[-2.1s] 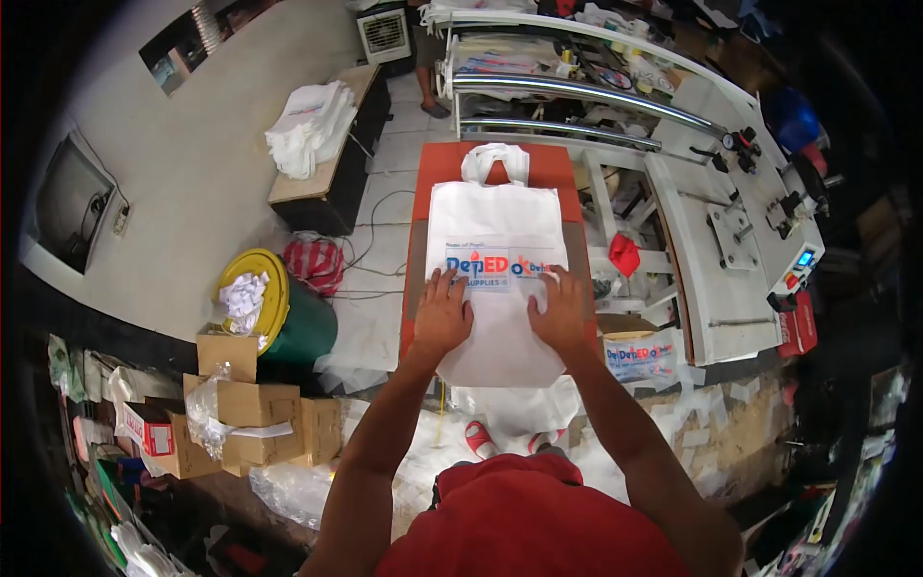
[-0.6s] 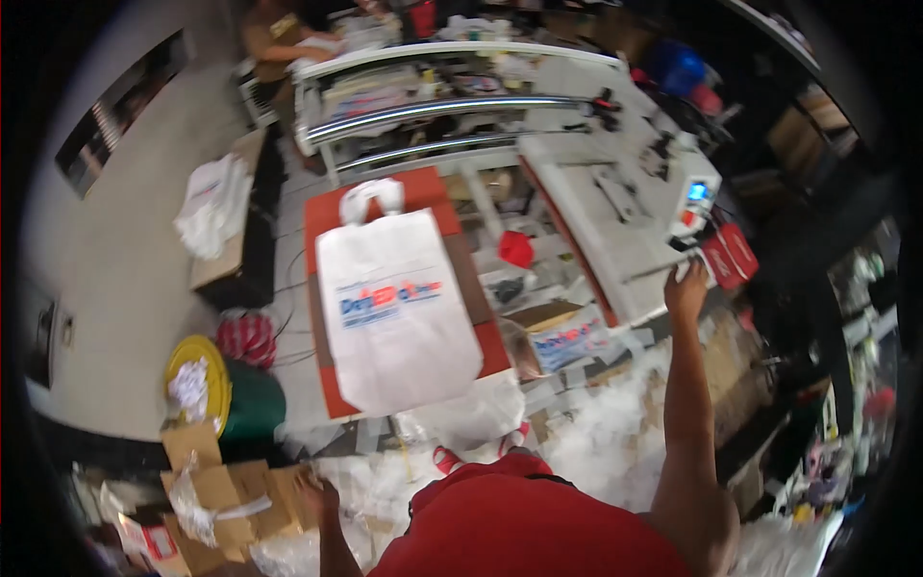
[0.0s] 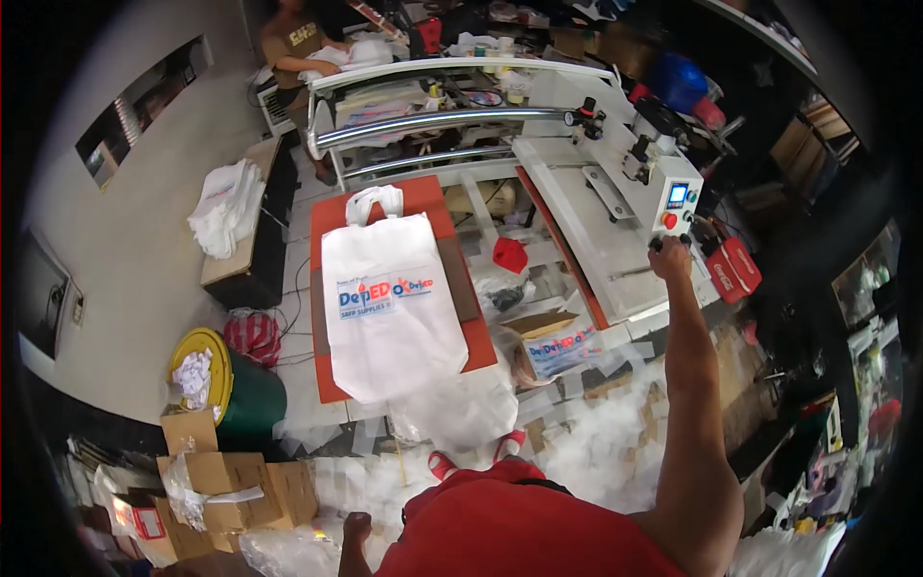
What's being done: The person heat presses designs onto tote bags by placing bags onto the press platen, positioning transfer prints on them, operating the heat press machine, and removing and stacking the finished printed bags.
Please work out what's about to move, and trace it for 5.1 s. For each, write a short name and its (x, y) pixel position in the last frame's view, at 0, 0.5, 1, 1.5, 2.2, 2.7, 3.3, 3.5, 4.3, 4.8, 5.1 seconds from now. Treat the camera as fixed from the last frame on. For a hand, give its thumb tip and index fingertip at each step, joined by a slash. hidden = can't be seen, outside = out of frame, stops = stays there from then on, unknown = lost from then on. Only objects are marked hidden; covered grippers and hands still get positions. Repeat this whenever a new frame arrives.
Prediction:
sliding heat press head with control box: (632, 202) (557, 203) (432, 238) (354, 255) stops
clear logo transfer film: hidden hidden (617, 241) (617, 241) (617, 241) (604, 246) (542, 436) hidden hidden hidden hidden
left hand: (369, 516)/(366, 517) (391, 502)/(388, 506) (397, 520)/(398, 523) (414, 521)/(417, 522) (529, 475)/(525, 477) (534, 497)/(536, 500) (548, 468)/(544, 470) (547, 472)/(543, 474) (564, 448)/(559, 450) (557, 484)/(552, 487) (605, 362)/(597, 364)
right hand: (652, 246)/(662, 242) (558, 273)/(571, 270) (420, 309)/(425, 302) (498, 320)/(489, 301) (647, 224)/(649, 221) (637, 220)/(637, 221) (638, 280)/(634, 279) (646, 265)/(643, 254) (631, 315)/(626, 287) (639, 290)/(633, 285) (643, 318)/(635, 309)

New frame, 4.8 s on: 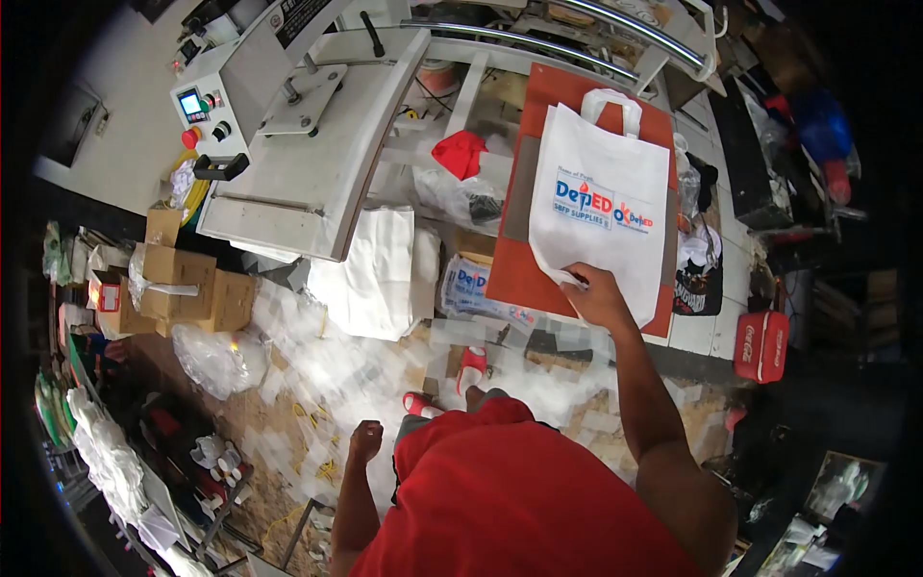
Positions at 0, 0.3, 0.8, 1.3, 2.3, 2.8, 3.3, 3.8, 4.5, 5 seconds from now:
white tote bag: (601, 213) (575, 239) (436, 392) (363, 555) outside stops
white tote bag: (368, 271) (368, 271) (368, 271) (368, 271) (368, 271) (368, 271) (379, 274) (355, 302) (495, 394) (597, 224)
left hand: (379, 422)/(377, 421) (436, 340)/(450, 336) (371, 450)/(355, 421) outside outside outside (418, 573)/(417, 575) (376, 542)/(375, 540) (396, 394)/(394, 378) (540, 224)/(534, 207)
right hand: (564, 284)/(563, 273) (527, 324)/(520, 304) (461, 367)/(458, 344) (385, 512)/(376, 505) (408, 467)/(404, 456) (405, 299)/(419, 298) (416, 259)/(425, 261) (364, 329)/(361, 323) (604, 448)/(606, 440) (664, 221)/(665, 219)

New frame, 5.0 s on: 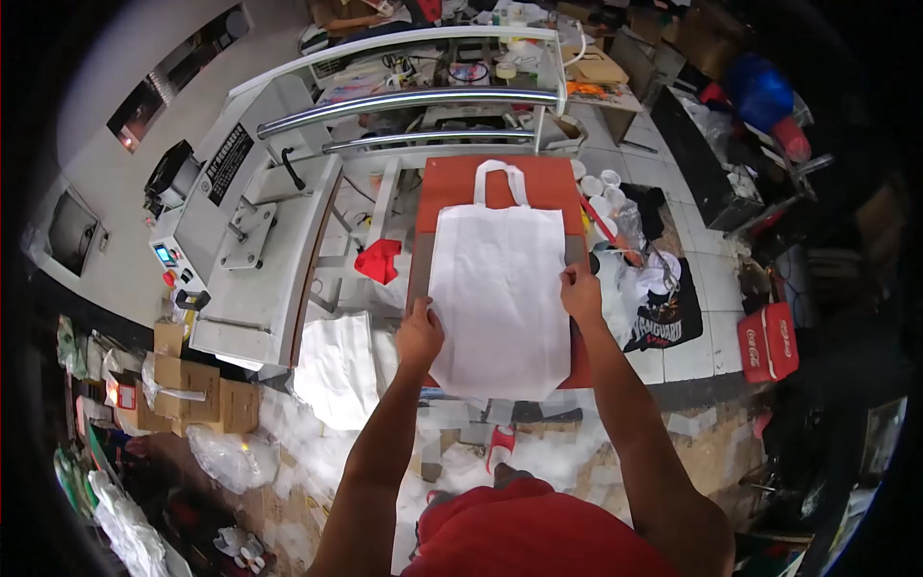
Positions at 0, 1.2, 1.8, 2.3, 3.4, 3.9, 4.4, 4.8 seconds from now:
clear logo transfer film: hidden hidden hidden (445, 376) (402, 378) (496, 280) (496, 271) (491, 268)
left hand: (430, 312)/(423, 298) (429, 304)/(425, 295) (356, 414)/(352, 404) outside (382, 549)/(380, 547) (380, 373)/(378, 363) (482, 293)/(487, 273) (469, 287)/(473, 266)
right hand: (563, 271)/(565, 270) (533, 263)/(530, 247) (496, 307)/(489, 274) (464, 369)/(476, 361) (432, 406)/(427, 402) (543, 269)/(547, 263) (515, 288)/(507, 266) (512, 277)/(505, 255)

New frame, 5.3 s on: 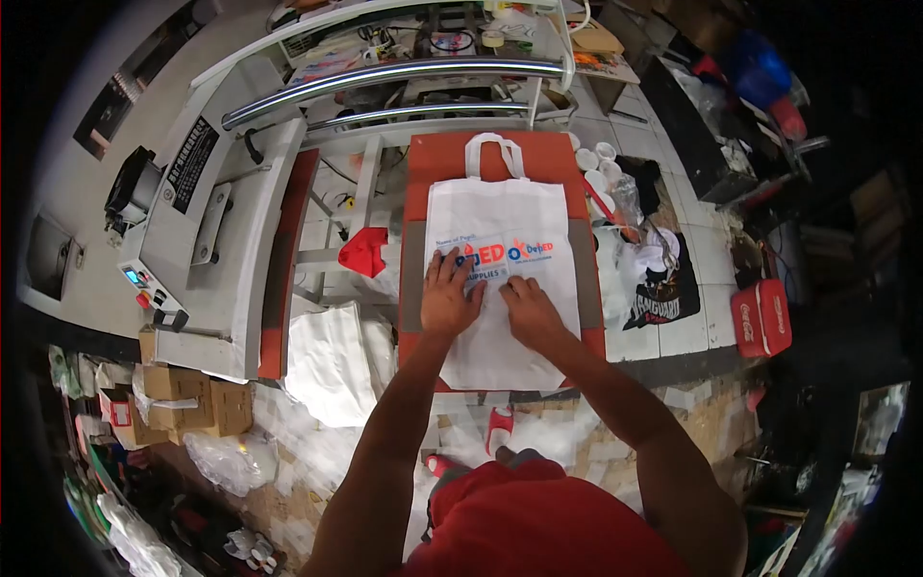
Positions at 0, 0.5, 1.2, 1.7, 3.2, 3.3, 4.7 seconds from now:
clear logo transfer film: (496, 257) (489, 249) (493, 250) (498, 251) (498, 272) stops
left hand: (482, 281)/(472, 257) (473, 277)/(464, 250) (479, 281)/(465, 249) (479, 284)/(476, 254) (468, 287)/(471, 261) (467, 287)/(470, 262) (397, 332)/(393, 309)
right hand: (515, 308)/(506, 291) (518, 297)/(514, 286) (562, 262)/(570, 268) (558, 266)/(568, 240) (525, 292)/(523, 272) (526, 292)/(523, 272) (655, 340)/(656, 337)

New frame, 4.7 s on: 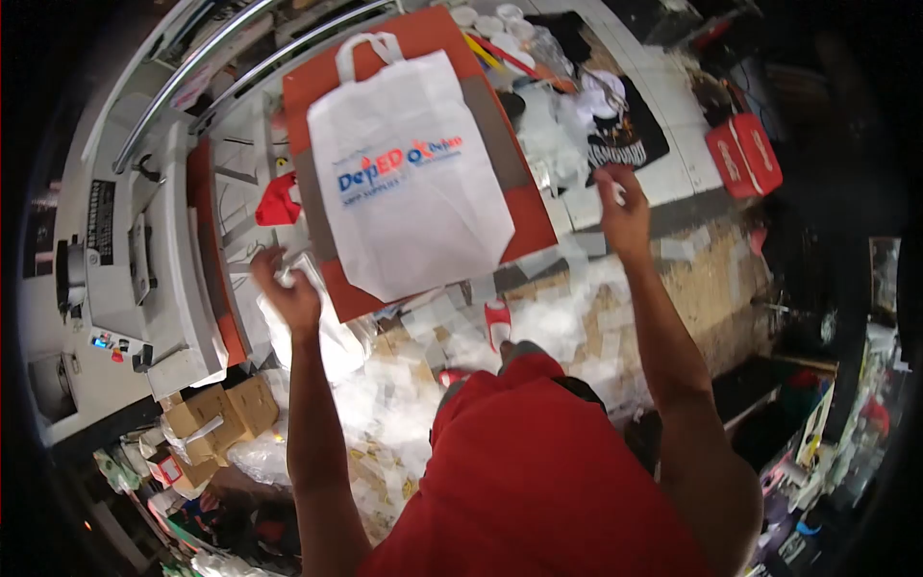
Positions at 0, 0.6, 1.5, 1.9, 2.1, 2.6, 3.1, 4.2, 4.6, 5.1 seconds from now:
left hand: (296, 268)/(282, 247) (388, 419)/(386, 414) (388, 406)/(387, 401) (392, 402)/(391, 397) (394, 404)/(392, 398) stops
right hand: (596, 180)/(597, 176) (582, 374)/(570, 391) (576, 372)/(559, 381) (577, 371)/(561, 380) (578, 370)/(561, 380) (577, 368)/(562, 377) stops

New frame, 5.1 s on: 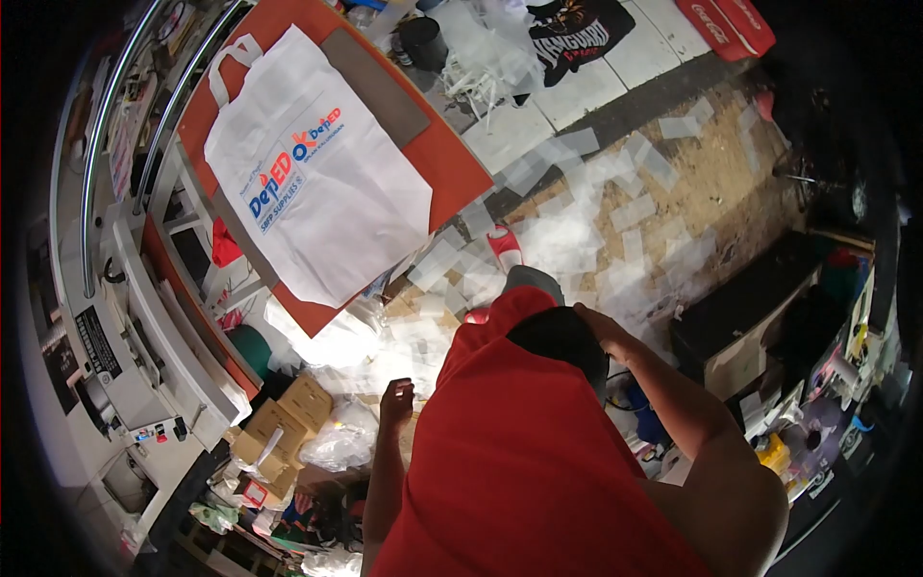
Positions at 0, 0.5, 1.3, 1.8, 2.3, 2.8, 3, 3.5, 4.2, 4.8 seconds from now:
sliding heat press head with control box: (150, 369) (150, 369) (150, 369) (150, 369) (150, 369) (152, 373) (153, 368) (169, 325) (173, 221) (174, 186)
clear logo transfer film: hidden hidden hidden hidden hidden hidden hidden (179, 413) (179, 413) (178, 384)
left hand: (409, 383)/(408, 377) (411, 382)/(410, 377) (443, 390)/(443, 386) (439, 390)/(439, 387) (430, 403)/(431, 399) (416, 437)/(417, 433) (428, 446)/(427, 441) (401, 435)/(398, 430) (235, 433)/(233, 431) (195, 359)/(193, 359)
right hand: (577, 301)/(564, 315) (579, 292)/(570, 312) (319, 177)/(307, 150) (322, 178)/(312, 151) (249, 242)/(231, 229) (190, 446)/(177, 438) (187, 443)/(180, 435) (190, 428)/(185, 411) (197, 360)/(212, 347) (202, 317)/(210, 307)

